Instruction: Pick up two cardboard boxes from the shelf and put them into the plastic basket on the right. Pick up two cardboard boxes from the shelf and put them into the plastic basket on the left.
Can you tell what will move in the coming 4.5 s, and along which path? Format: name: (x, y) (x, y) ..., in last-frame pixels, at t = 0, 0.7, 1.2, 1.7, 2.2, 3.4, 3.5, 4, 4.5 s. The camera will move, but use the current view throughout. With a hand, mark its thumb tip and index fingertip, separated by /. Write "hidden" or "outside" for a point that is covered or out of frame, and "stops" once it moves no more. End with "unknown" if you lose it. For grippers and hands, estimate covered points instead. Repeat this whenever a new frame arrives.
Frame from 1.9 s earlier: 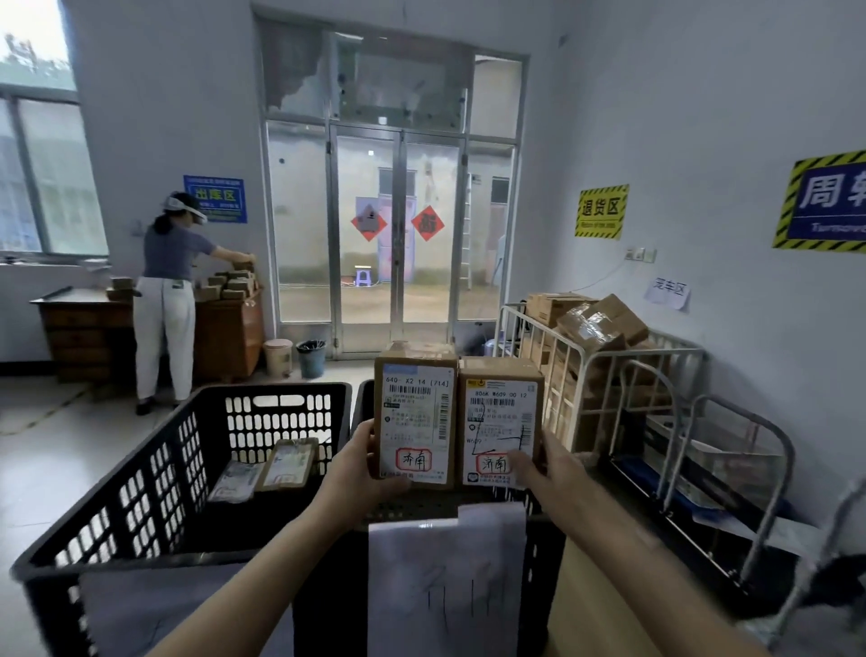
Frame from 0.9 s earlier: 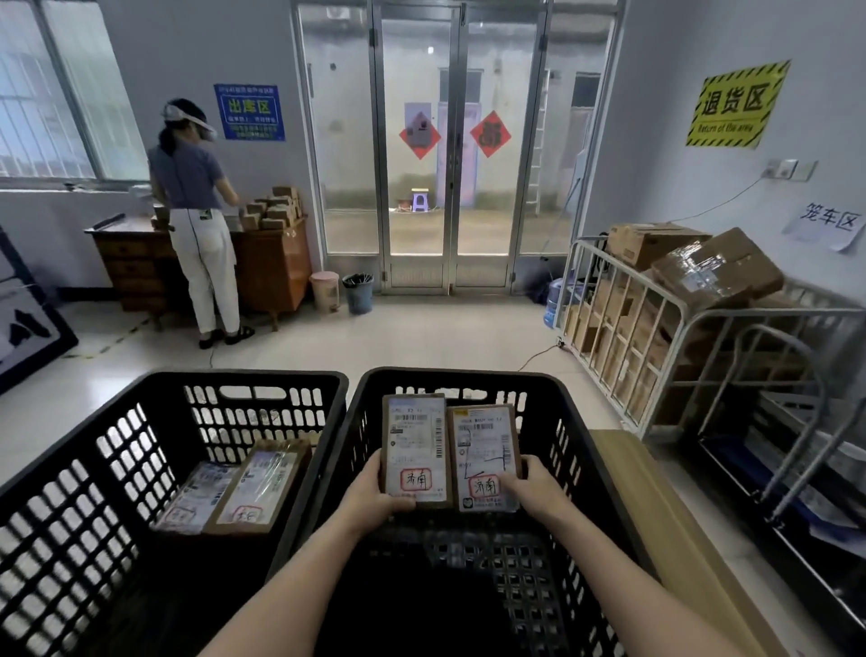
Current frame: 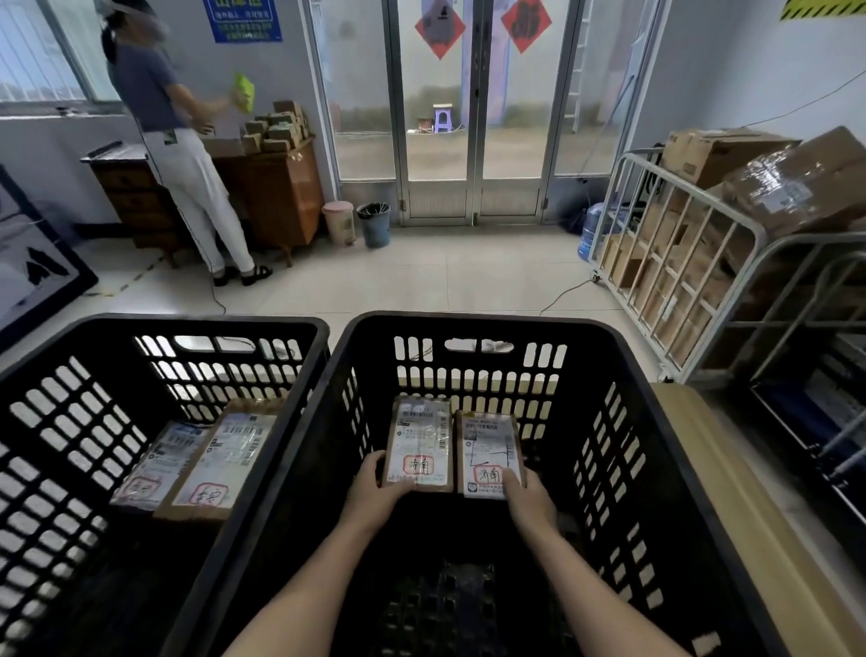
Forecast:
left hand: (415, 481)/(394, 450) (427, 471)/(411, 419) (431, 475)/(426, 432) (431, 468)/(418, 418) (436, 496)/(416, 427) unknown
right hand: (505, 469)/(502, 469) (463, 466)/(475, 427) (460, 471)/(468, 434) (474, 463)/(482, 424) (504, 514)/(528, 457) unknown

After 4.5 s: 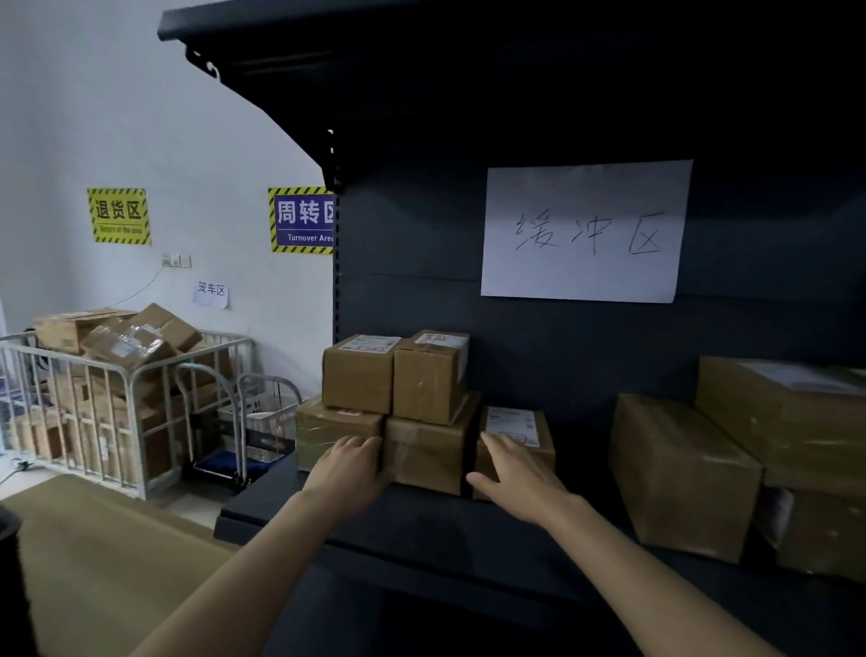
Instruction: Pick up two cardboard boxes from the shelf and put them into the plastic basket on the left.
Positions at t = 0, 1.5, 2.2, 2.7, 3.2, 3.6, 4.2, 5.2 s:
short cardboard box with large white label: (516, 444) (544, 439) (553, 463) stops
small cardboard box with label on top: (361, 373) (361, 373) (361, 373) (361, 373) (361, 373) (361, 373) (361, 373) (350, 315)
left hand: (395, 465)/(378, 444) (506, 464)/(496, 459) (494, 461)/(478, 417) (371, 398)/(363, 368) (310, 383)/(293, 364) (317, 397)/(300, 386) (320, 411)/(314, 416) (318, 310)/(317, 307)
right hand: (465, 470)/(481, 424) (562, 486)/(578, 457) (568, 461)/(607, 418) (449, 391)/(467, 360) (374, 390)/(389, 371) (370, 409)/(387, 395) (356, 427)/(379, 408) (359, 339)/(377, 317)

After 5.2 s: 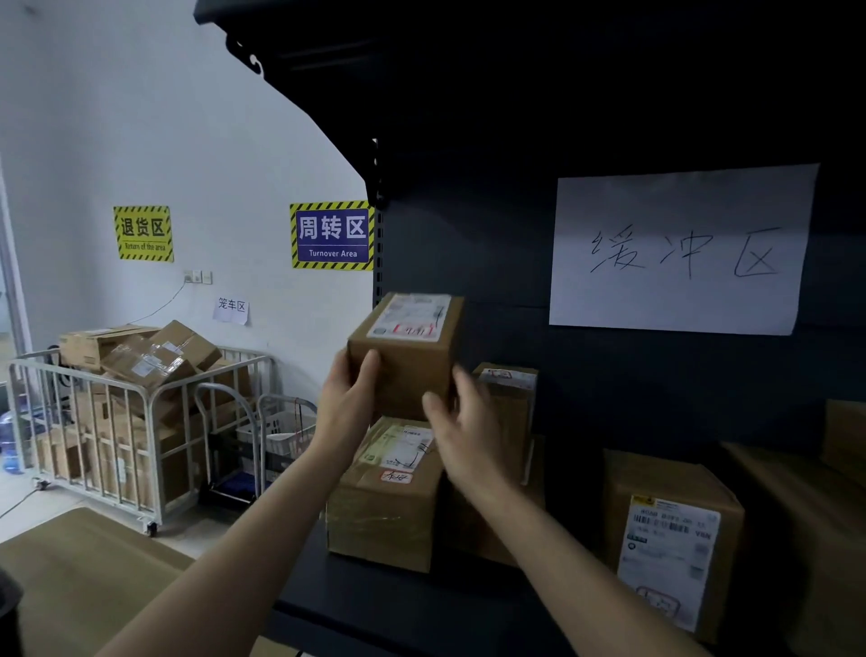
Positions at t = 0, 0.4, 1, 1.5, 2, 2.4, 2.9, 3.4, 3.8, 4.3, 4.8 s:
short cardboard box with large white label: (671, 545) (671, 545) (671, 545) (671, 545) (671, 545) (671, 545) (671, 545) (671, 545) (676, 547) (682, 548) (692, 582)
small cardboard box with label on top: (406, 352) (491, 344) (489, 351) stops
large cardboard box with yellow tape and pen-marked label: (387, 493) (387, 493) (387, 493) (387, 493) (385, 516) (385, 553) (511, 552) (554, 564) (567, 549) stops
left hand: (373, 350)/(370, 343) (466, 346)/(452, 323) (436, 401)/(413, 351) (373, 512)/(343, 443) (370, 527)/(333, 485) (344, 530)/(336, 525) (450, 642)/(425, 576) (497, 640)/(470, 565) (519, 619)/(485, 545) (521, 620)/(486, 548) (520, 620)/(493, 558)
right hand: (427, 387)/(443, 356) (520, 355)/(533, 332) (518, 407)/(541, 359) (431, 494)/(444, 459) (411, 520)/(425, 491) (418, 534)/(416, 532) (528, 648)/(534, 573) (630, 635)/(650, 578) (676, 590)/(712, 534) (679, 569)/(676, 511) (711, 626)/(708, 528)

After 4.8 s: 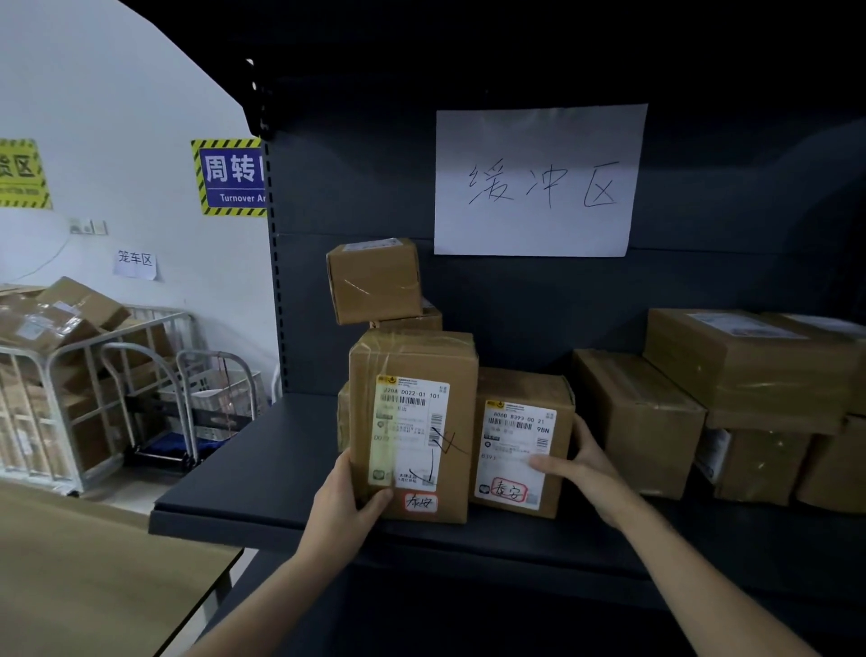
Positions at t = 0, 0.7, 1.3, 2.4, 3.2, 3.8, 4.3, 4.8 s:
short cardboard box with large white label: (521, 444) (523, 464) (400, 472) hidden hidden outside outside outside
large cardboard box with yellow tape and pen-marked label: (413, 427) (408, 428) (247, 472) hidden hidden hidden hidden hidden
left hand: (389, 488)/(370, 447) (385, 492)/(361, 448) (234, 540)/(195, 516) unknown
right hand: (526, 469)/(545, 409) (525, 494)/(540, 444) (406, 494)/(413, 451) unknown

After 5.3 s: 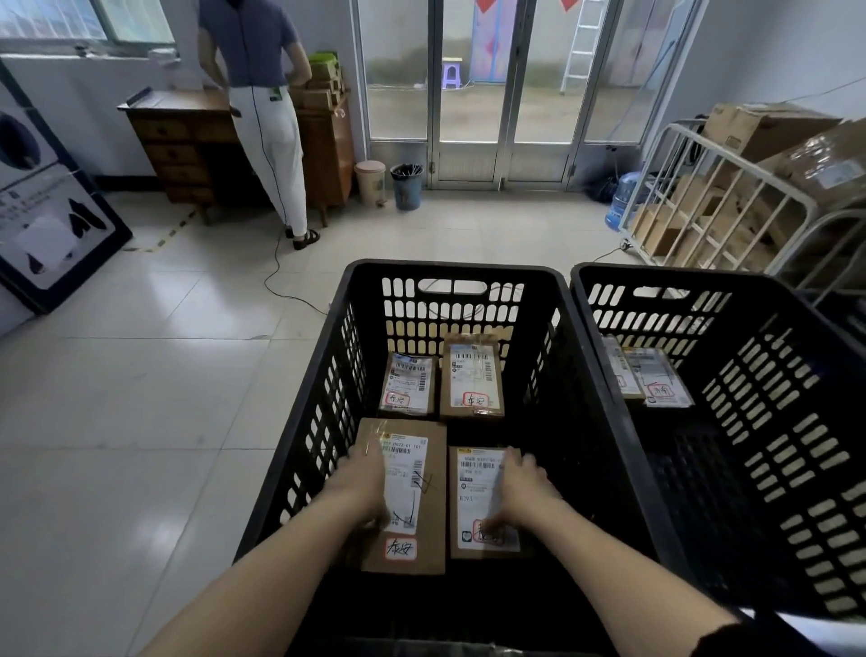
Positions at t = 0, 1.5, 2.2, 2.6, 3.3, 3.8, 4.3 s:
short cardboard box with large white label: (484, 501) (488, 526) (488, 526) (488, 526) hidden hidden hidden
large cardboard box with yellow tape and pen-marked label: (402, 494) (383, 526) (383, 526) (383, 526) hidden hidden hidden
left hand: (387, 520)/(378, 442) (423, 518)/(410, 430) outside outside unknown
right hand: (478, 527)/(511, 448) (464, 528)/(488, 434) outside outside unknown

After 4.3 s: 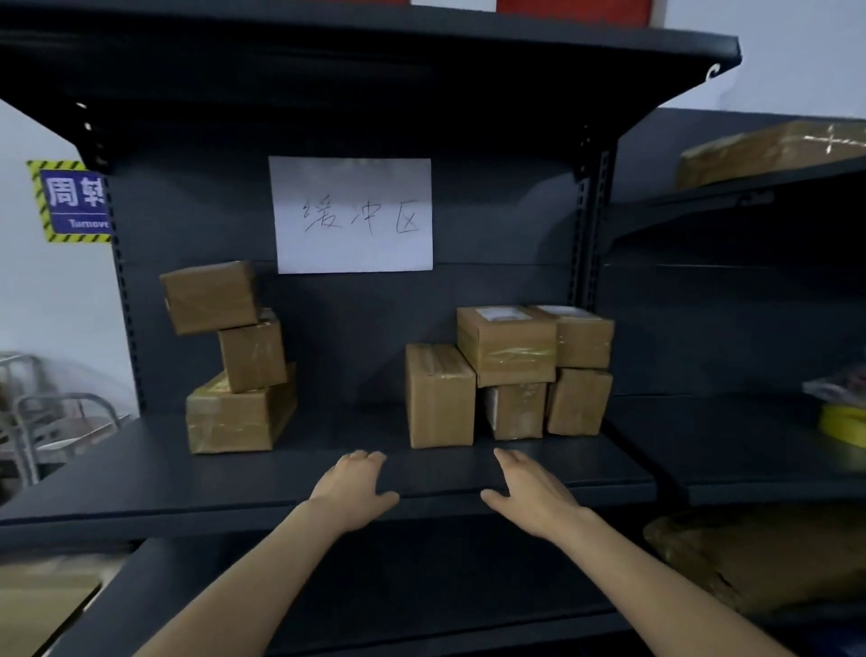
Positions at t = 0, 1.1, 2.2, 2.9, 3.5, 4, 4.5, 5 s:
long cardboard box with white label: (440, 394) (414, 387) (366, 370) (362, 387) stops
left hand: (399, 491)/(385, 450) (407, 390)/(391, 357) (343, 404)/(332, 393) (346, 430)/(320, 403) (428, 391)/(411, 353) (485, 390)/(470, 349) (502, 383)/(482, 344) (474, 336)/(479, 357)
right hand: (480, 485)/(494, 438) (439, 413)/(449, 387) (390, 400)/(391, 382) (385, 433)/(401, 397) (464, 393)/(481, 362) (548, 391)/(560, 359) (540, 370)/(551, 350) (561, 334)/(540, 347)

